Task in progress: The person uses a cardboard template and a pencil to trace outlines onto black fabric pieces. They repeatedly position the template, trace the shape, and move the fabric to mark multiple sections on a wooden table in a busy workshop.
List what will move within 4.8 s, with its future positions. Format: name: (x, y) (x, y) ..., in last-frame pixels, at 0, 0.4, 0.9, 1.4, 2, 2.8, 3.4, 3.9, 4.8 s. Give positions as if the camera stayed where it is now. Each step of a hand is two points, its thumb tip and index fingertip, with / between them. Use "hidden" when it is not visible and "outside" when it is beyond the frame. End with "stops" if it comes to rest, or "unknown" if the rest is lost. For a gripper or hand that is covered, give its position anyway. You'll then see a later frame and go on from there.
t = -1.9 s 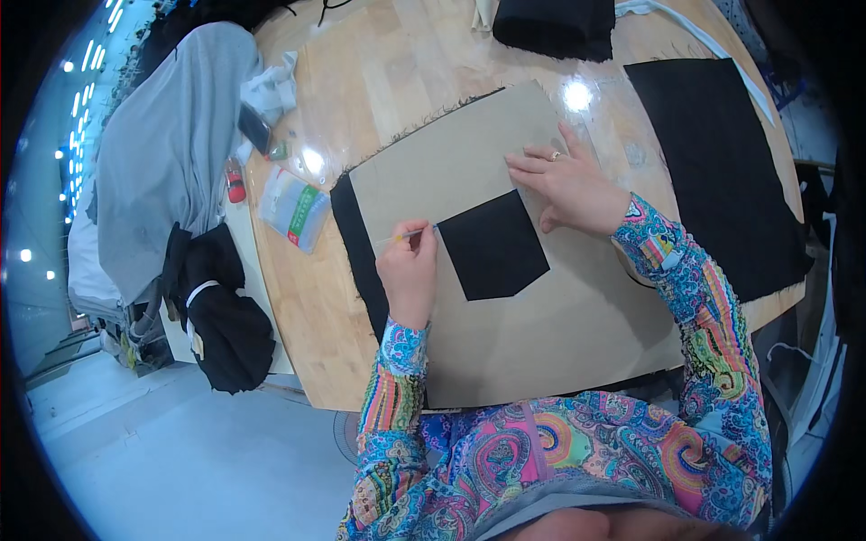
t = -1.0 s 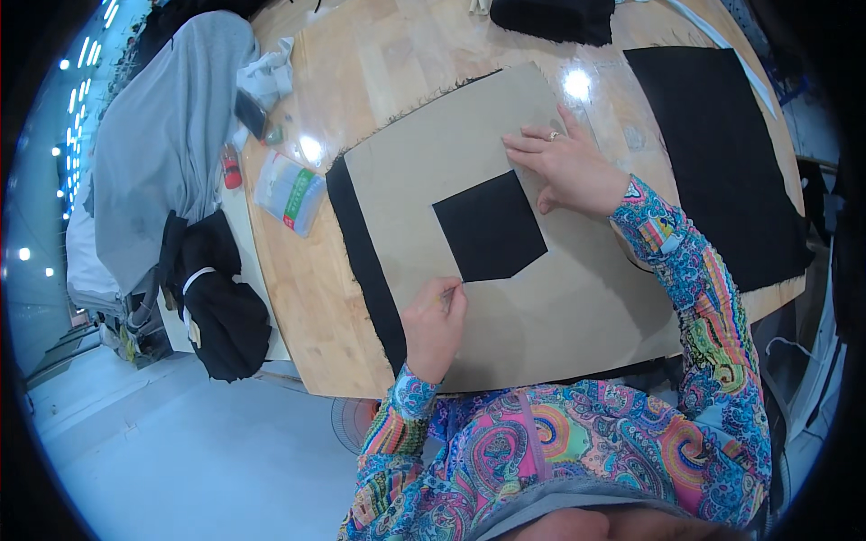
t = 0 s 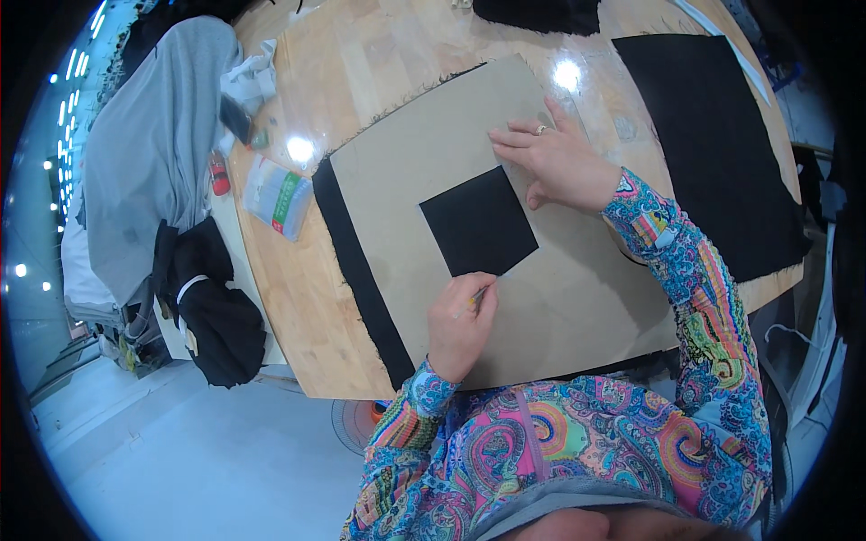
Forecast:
cardboard template with pocket cutout: (521, 275) (526, 274) (531, 273) (552, 270) (535, 269) (535, 268) (538, 267) (556, 268) (535, 317)
thin marking pencil: (479, 295) (439, 299) (494, 289) (512, 274) (482, 300) (467, 186) (474, 188) (518, 280) (376, 295)
left hand: (491, 288)/(488, 280) (449, 292)/(448, 285) (509, 278)/(507, 271) (528, 263)/(527, 256) (494, 289)/(493, 282) (487, 173)/(484, 174) (493, 178)/(489, 176) (531, 262)/(533, 258) (396, 277)/(383, 271)

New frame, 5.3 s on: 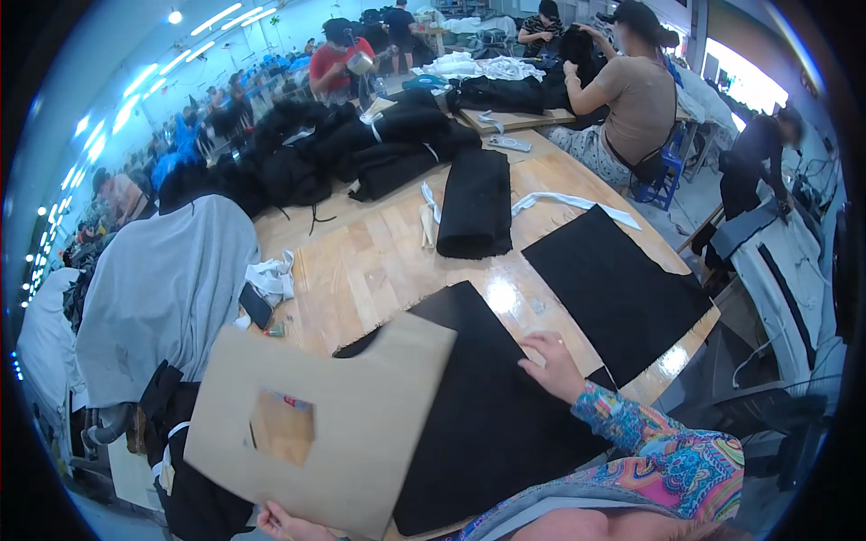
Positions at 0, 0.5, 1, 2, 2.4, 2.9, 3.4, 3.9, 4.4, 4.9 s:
cardboard template with pocket cutout: (327, 430) (295, 429) stops
thin marking pencil: (269, 519) (355, 521) (446, 506) (440, 471) (421, 471) (358, 474) (426, 368) (513, 211) (576, 338) (594, 371)
black fabric panel: (487, 413) (487, 413) (483, 393) (477, 389) (478, 387) (480, 393) (583, 317) (579, 179) (606, 265) (618, 287)
left hand: (270, 505)/(270, 508) (342, 491)/(335, 487) (458, 512)/(455, 505) (475, 485)/(463, 481) (427, 468)/(427, 464) (372, 463)/(370, 467) (399, 338)/(382, 353) (543, 193)/(532, 194) (587, 333)/(586, 333) (601, 368)/(600, 367)
right hand: (523, 365)/(523, 343) (523, 401)/(522, 391) (499, 492)/(484, 475) (485, 475)/(482, 469) (498, 449)/(493, 446) (528, 421)/(517, 417) (651, 280)/(644, 270) (683, 126)/(675, 115) (692, 262)/(689, 261) (711, 297)/(710, 295)

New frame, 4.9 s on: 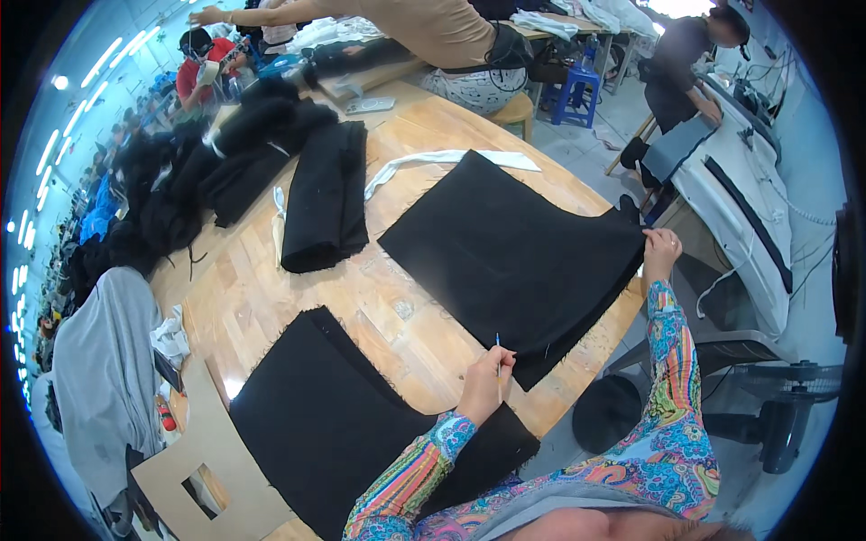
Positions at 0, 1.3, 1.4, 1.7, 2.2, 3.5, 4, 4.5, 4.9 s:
cardboard template with pocket cutout: (237, 480) (237, 480) (237, 480) (237, 480) (237, 480) (237, 480) (237, 480) (223, 474) (185, 525)
thin marking pencil: (499, 367) (468, 462) (470, 455) (489, 448) (478, 448) (404, 485) outside outside outside
black fabric panel: (511, 257) (487, 263) stops
black fabric panel: (349, 426) (321, 461) (322, 460) (327, 456) (332, 448) (350, 435) (365, 411) stops
left hand: (508, 361)/(506, 361) (480, 473)/(471, 462) (483, 473)/(474, 463) (495, 470)/(489, 465) (489, 467)/(487, 464) (419, 486)/(408, 481) outside (245, 536)/outside outside
right hand: (648, 235)/(646, 233) (313, 363)/(307, 351) (311, 360)/(305, 348) (307, 335)/(306, 323) (308, 330)/(310, 325) (316, 347)/(303, 323) (435, 501)/(404, 469) (432, 498)/(404, 467) (424, 481)/(389, 444)

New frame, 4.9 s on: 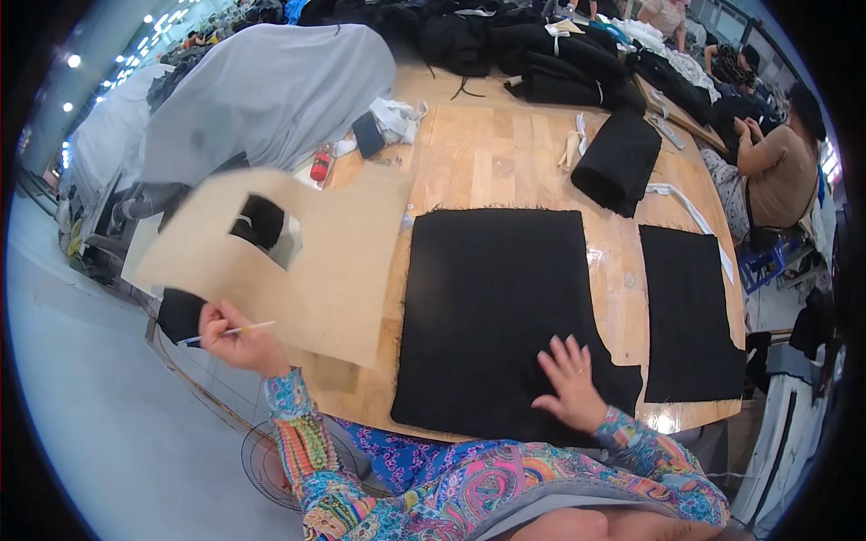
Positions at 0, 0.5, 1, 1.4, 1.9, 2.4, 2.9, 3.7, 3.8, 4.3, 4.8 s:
cardboard template with pocket cutout: (309, 260) (505, 284) (539, 355) (537, 356) (538, 354) (538, 353) (532, 350) stops
thin marking pencil: (227, 331) (343, 314) (433, 298) (429, 299) (431, 297) (427, 334) (424, 409) stops
left hand: (224, 307)/(222, 324) (263, 284)/(261, 300) (443, 292)/(434, 293) (441, 292)/(434, 293) (442, 291)/(436, 292) (436, 332)/(429, 333) (435, 404)/(425, 405) stops
right hand: (533, 403)/(543, 354) (722, 224)/(761, 164) (489, 232)/(491, 187) (449, 261)/(453, 227) unknown

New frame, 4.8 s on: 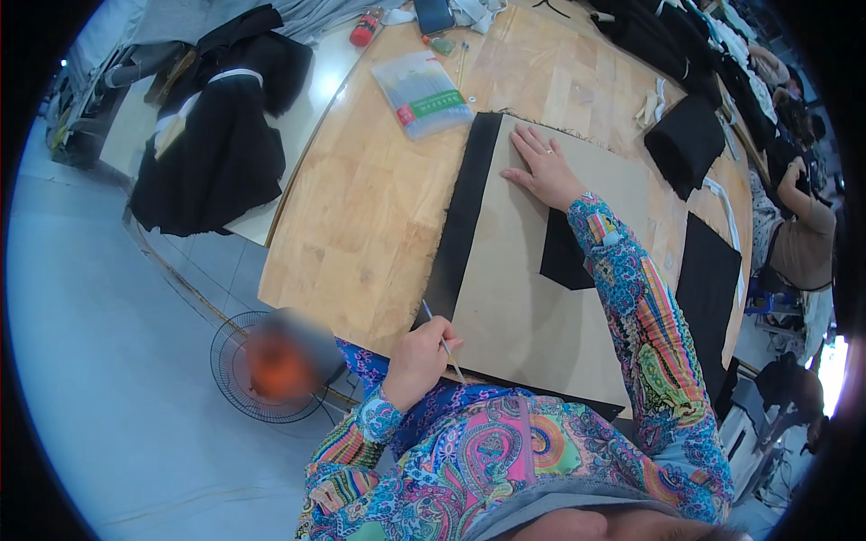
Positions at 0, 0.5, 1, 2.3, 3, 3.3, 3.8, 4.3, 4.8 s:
thin marking pencil: (444, 342) (440, 343) (433, 342) (488, 260) (512, 227) (569, 203) (572, 210) (547, 204) (503, 193)
left hand: (458, 341)/(446, 338) (453, 340)/(441, 338) (448, 341)/(437, 337) (494, 266)/(492, 247) (528, 229)/(521, 224) (588, 208)/(587, 208) (589, 221)/(584, 218) (571, 214)/(568, 210) (528, 200)/(522, 198)

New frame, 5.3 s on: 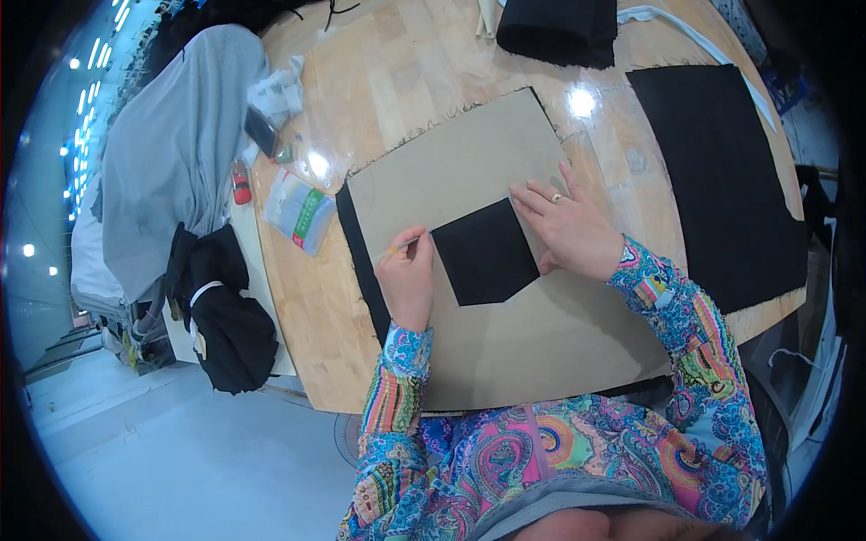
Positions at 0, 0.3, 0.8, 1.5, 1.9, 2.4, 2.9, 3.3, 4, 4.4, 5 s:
thin marking pencil: (402, 246) (396, 248) (406, 247) (410, 260) (442, 310) (461, 314) (480, 316) (465, 318) (473, 314) (509, 303) (493, 317)
left hand: (422, 235)/(420, 233) (419, 236)/(419, 235) (424, 235)/(422, 234) (430, 249)/(428, 247) (450, 299)/(448, 294) (475, 309)/(473, 303) (493, 309)/(493, 303) (478, 308)/(478, 304) (492, 305)/(490, 298) (527, 291)/(527, 283) (511, 302)/(512, 296)

